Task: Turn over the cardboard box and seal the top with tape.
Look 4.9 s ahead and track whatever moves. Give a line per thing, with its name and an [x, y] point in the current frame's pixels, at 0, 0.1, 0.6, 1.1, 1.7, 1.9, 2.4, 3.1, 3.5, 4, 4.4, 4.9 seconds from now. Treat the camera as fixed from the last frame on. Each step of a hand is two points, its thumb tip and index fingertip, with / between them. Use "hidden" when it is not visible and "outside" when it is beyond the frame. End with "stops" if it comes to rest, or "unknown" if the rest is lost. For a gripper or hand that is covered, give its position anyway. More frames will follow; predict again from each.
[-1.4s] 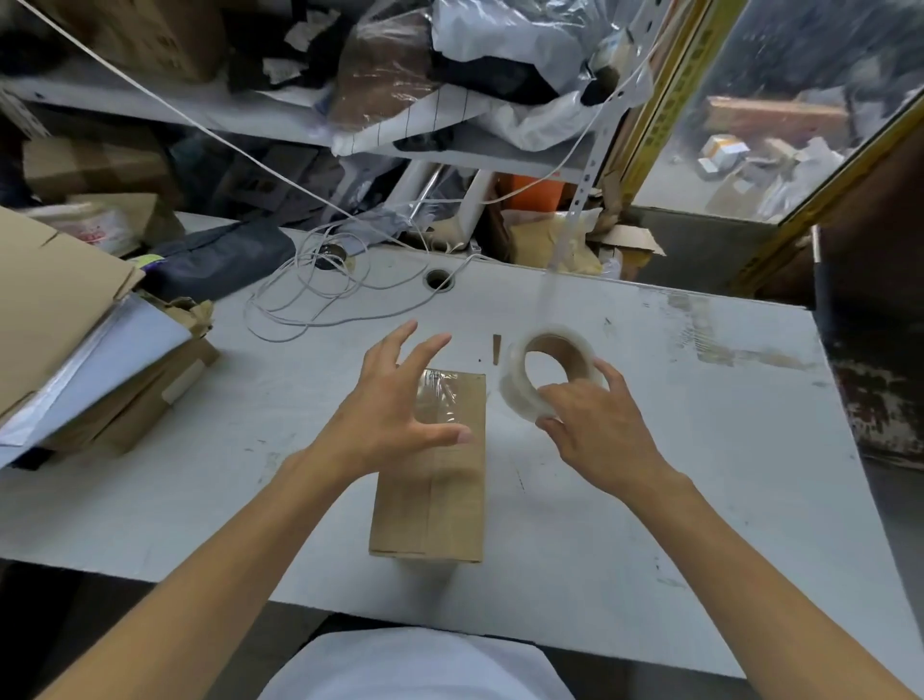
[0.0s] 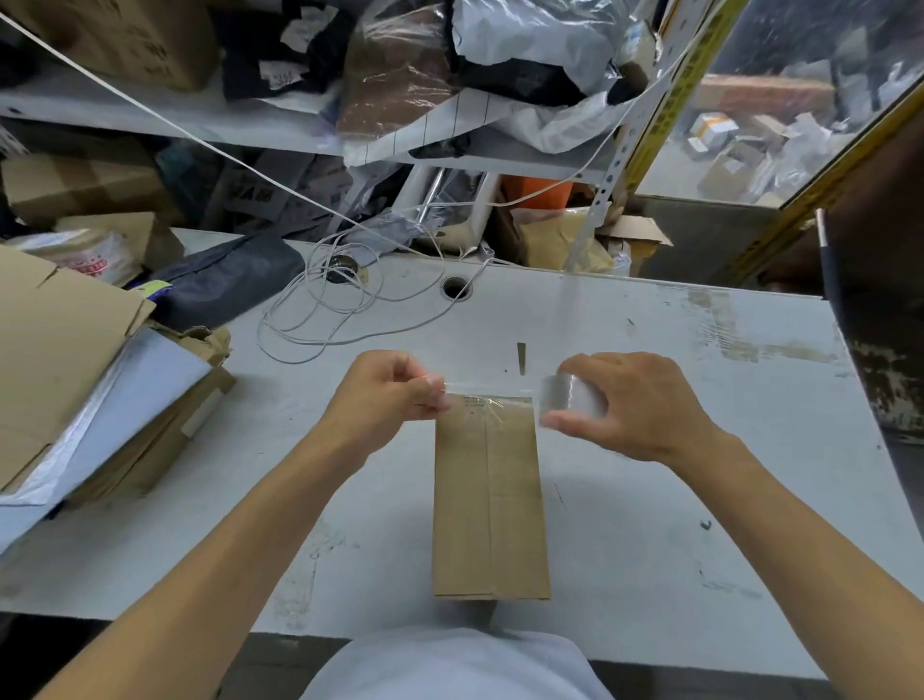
roll of clear tape: [575, 400] [588, 396] [575, 393] [558, 390] [557, 406] [562, 409] [588, 424] [643, 460] stops
small white oval cutter: hidden hidden hidden hidden hidden hidden hidden [640, 402] [579, 416] [565, 460] [612, 426] [645, 439]
left hand: [433, 379]/[430, 394] [413, 381]/[411, 395] [412, 385]/[413, 398] [432, 396]/[428, 392] [446, 405]/[431, 384] [444, 404]/[433, 385] [445, 403]/[437, 389] [453, 408]/[451, 396] [451, 407]/[447, 397] [451, 406]/[443, 396] [451, 407]/[443, 397] [457, 410]/[457, 397]
right hand: [545, 405]/[559, 376] [559, 382]/[566, 375] [531, 389]/[564, 395] [529, 398]/[554, 407] [522, 408]/[539, 413] [542, 404]/[537, 398] [553, 425]/[547, 412] [635, 408]/[640, 414] [575, 411]/[578, 409] [558, 461]/[557, 462] [616, 422]/[604, 416] [656, 428]/[663, 418]

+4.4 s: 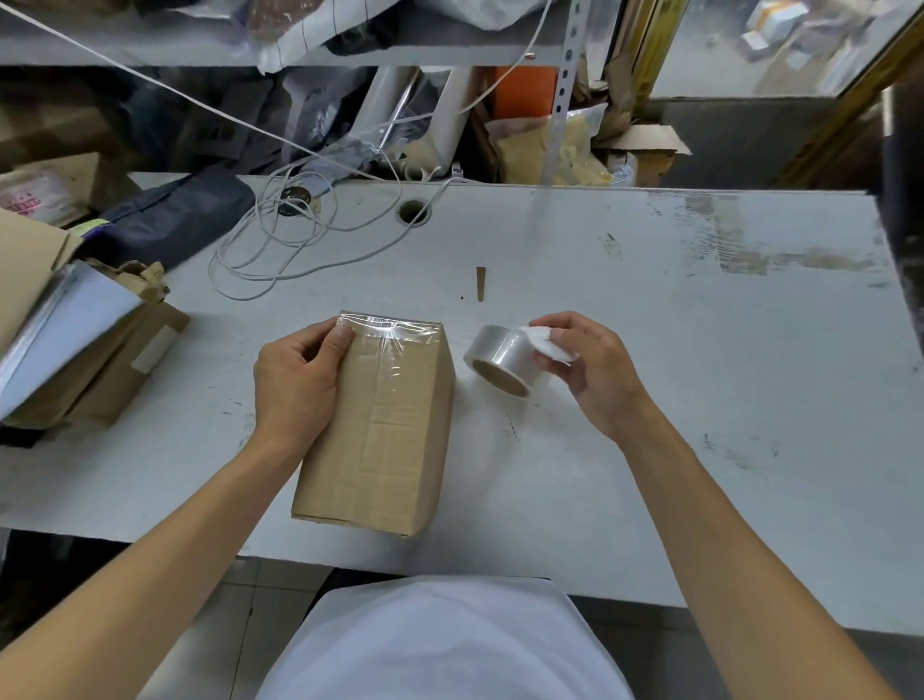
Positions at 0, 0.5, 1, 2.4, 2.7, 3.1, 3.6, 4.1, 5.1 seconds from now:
brown cardboard box: [378, 423] [383, 424] [378, 426] [361, 455] [357, 445] [360, 438] [362, 435] [359, 420] [366, 417]
roll of clear tape: [504, 359] [504, 359] [551, 354] [561, 352] stops
small white oval cutter: [549, 343] [610, 364] hidden [615, 367] stops
left hand: [342, 320]/[345, 313] [348, 322]/[355, 311] [348, 322]/[354, 309] [351, 361]/[358, 347] [347, 360]/[362, 345] [369, 356]/[354, 364] [355, 362]/[347, 319] [375, 362]/[381, 347] [366, 384]/[377, 348]
right hand: [547, 336]/[533, 330] [616, 349]/[628, 338] [540, 370]/[550, 352] [434, 365]/[419, 355] [432, 369]/[410, 354] [397, 357]/[407, 369] [402, 364]/[421, 362] [383, 355]/[379, 346] [383, 375]/[391, 359]

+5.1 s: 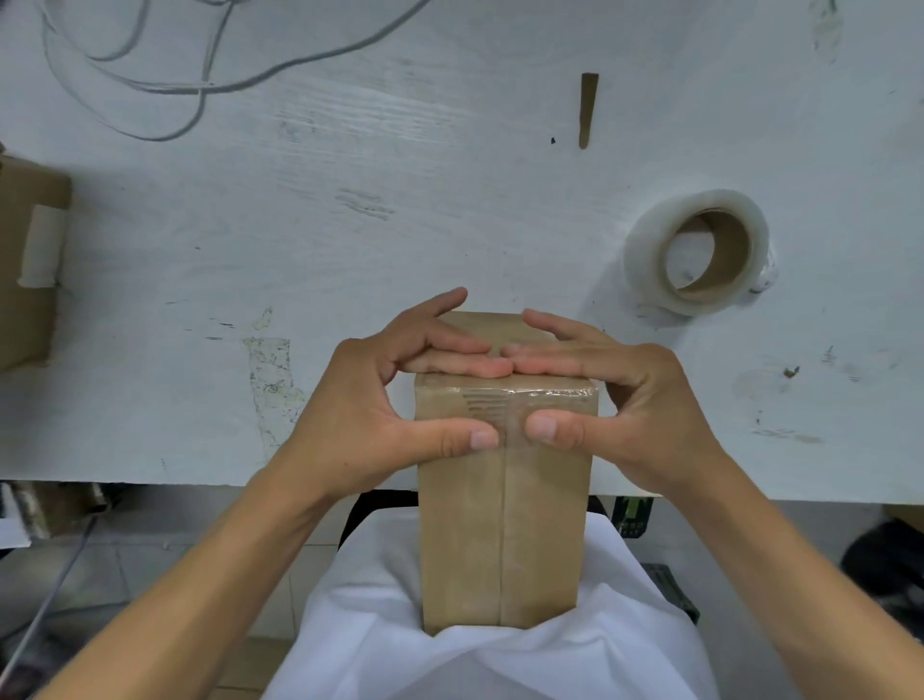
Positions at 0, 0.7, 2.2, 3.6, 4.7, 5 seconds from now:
brown cardboard box: [504, 479] [507, 467] [509, 413] [546, 354] stops
roll of clear tape: [696, 253] [696, 253] [696, 253] [729, 230] [719, 250] [745, 240]
left hand: [499, 433]/[499, 351] [485, 401]/[504, 305] [525, 522]/[427, 312] [867, 497]/[905, 330] [625, 359]/[659, 446] [614, 350]/[641, 422]
right hand: [529, 422]/[512, 355] [494, 468]/[578, 296] [613, 324]/[599, 282] [808, 489]/[831, 458] [914, 621]/outside [850, 545]/[881, 350]

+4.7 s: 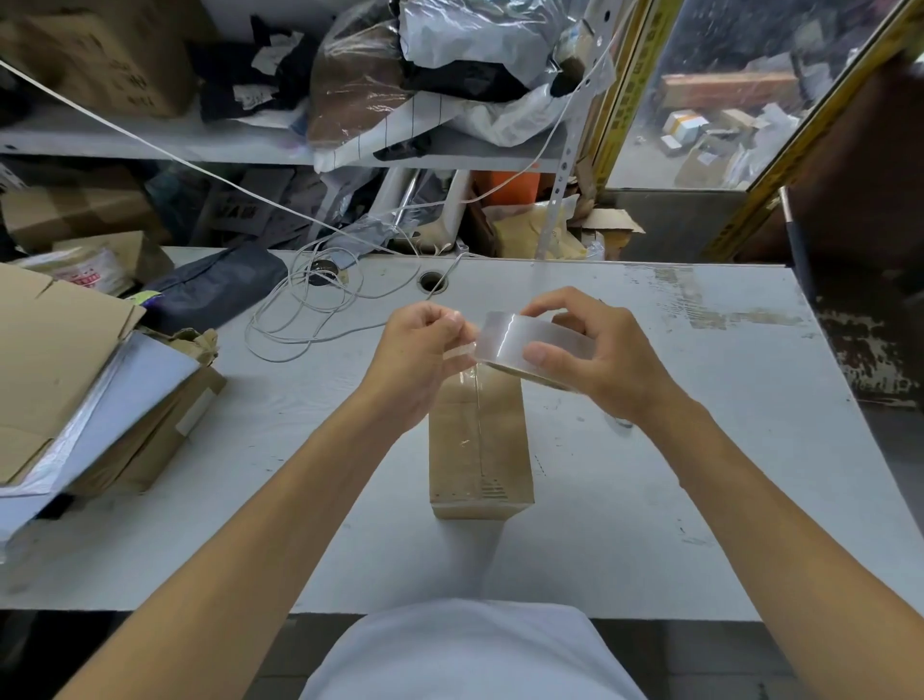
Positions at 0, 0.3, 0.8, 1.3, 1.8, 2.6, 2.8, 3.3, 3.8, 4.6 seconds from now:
brown cardboard box: [479, 436] [479, 436] [479, 436] [479, 436] [479, 436] [476, 439] [476, 439] [457, 432] [447, 434] [448, 430]
roll of clear tape: [534, 349] [550, 350] [544, 348] [556, 347] [549, 353] [540, 362] [538, 361] [536, 360] [535, 380] [532, 393]
small white oval cutter: [622, 420] [622, 420] [622, 420] [622, 420] [622, 420] hidden hidden hidden hidden [593, 343]
left hand: [458, 322]/[465, 333] [458, 327]/[464, 336] [447, 326]/[429, 327] [431, 325]/[417, 327] [424, 329]/[412, 331] [422, 340]/[418, 336] [425, 342]/[422, 335] [436, 366]/[405, 330] [435, 367]/[408, 332] [439, 367]/[416, 334]
right hand: [522, 341]/[525, 308] [523, 349]/[530, 317] [520, 360]/[533, 313] [515, 312]/[534, 317] [497, 323]/[523, 333] [494, 335]/[514, 342] [492, 331]/[513, 342] [510, 337]/[520, 343] [522, 361]/[521, 352] [600, 327]/[589, 320]

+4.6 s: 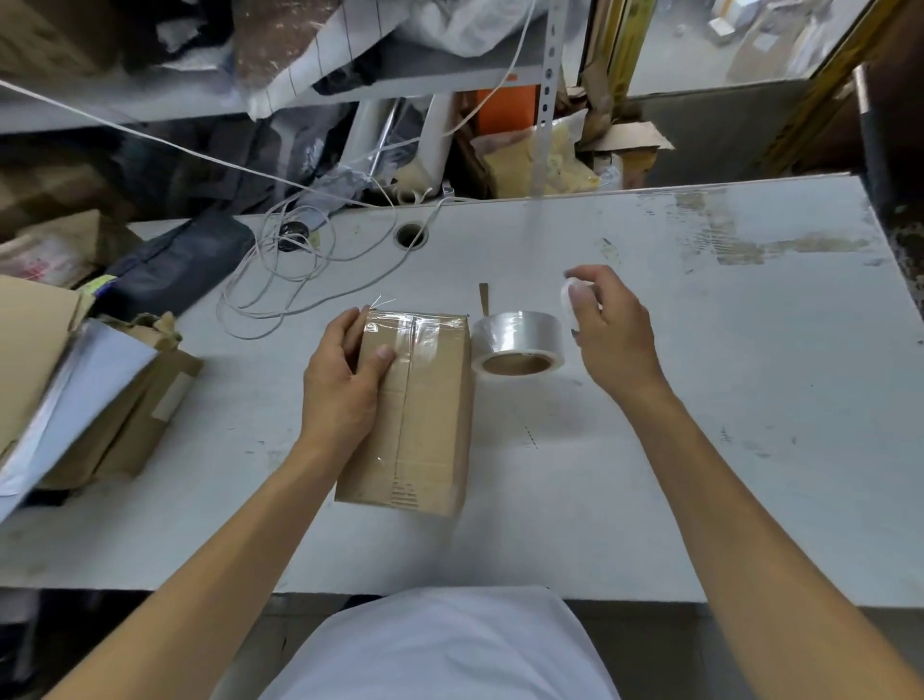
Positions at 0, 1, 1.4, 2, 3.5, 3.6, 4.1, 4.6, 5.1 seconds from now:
brown cardboard box: [410, 411] [407, 411] [408, 411] [411, 458] [425, 482] [424, 480] [426, 479] [422, 468] [428, 479]
small white oval cutter: [575, 302] [575, 329] [588, 354] stops
left hand: [384, 345]/[359, 307] [382, 346]/[358, 307] [386, 346]/[360, 308] [373, 388]/[340, 347] [379, 391]/[361, 355] [377, 386]/[359, 356] [384, 370]/[371, 354] [385, 361]/[380, 340] [398, 400]/[398, 361]
right hand: [578, 283]/[568, 273] [579, 323]/[583, 329] [589, 334]/[604, 329] [449, 365]/[458, 368] [442, 382]/[440, 370] [436, 382]/[436, 369] [434, 369]/[439, 376] [420, 357]/[410, 367] [414, 374]/[419, 369]

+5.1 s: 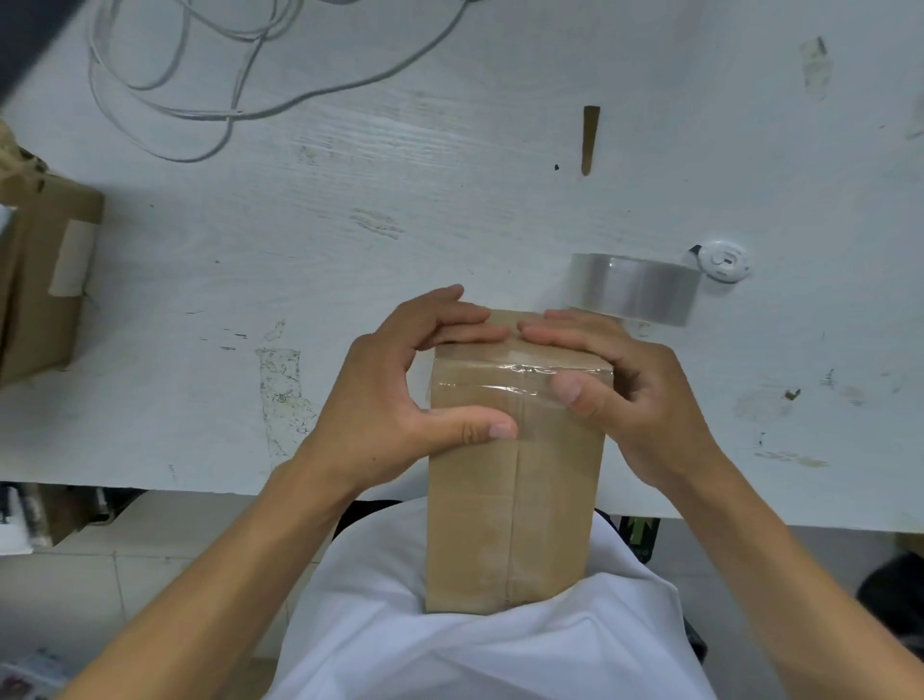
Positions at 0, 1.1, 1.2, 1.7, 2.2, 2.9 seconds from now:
brown cardboard box: [515, 465] [504, 484] [490, 485] [466, 584] [518, 566] [423, 453]
left hand: [520, 420]/[496, 315] [495, 409]/[441, 301] [488, 406]/[459, 326] [581, 619]/[518, 390] [480, 557]/[194, 442] [337, 470]/[313, 445]
right hand: [545, 374]/[528, 327] [521, 387]/[521, 339] [507, 391]/[511, 355] [527, 591]/[526, 445] [657, 674]/[688, 525] [501, 494]/[569, 410]

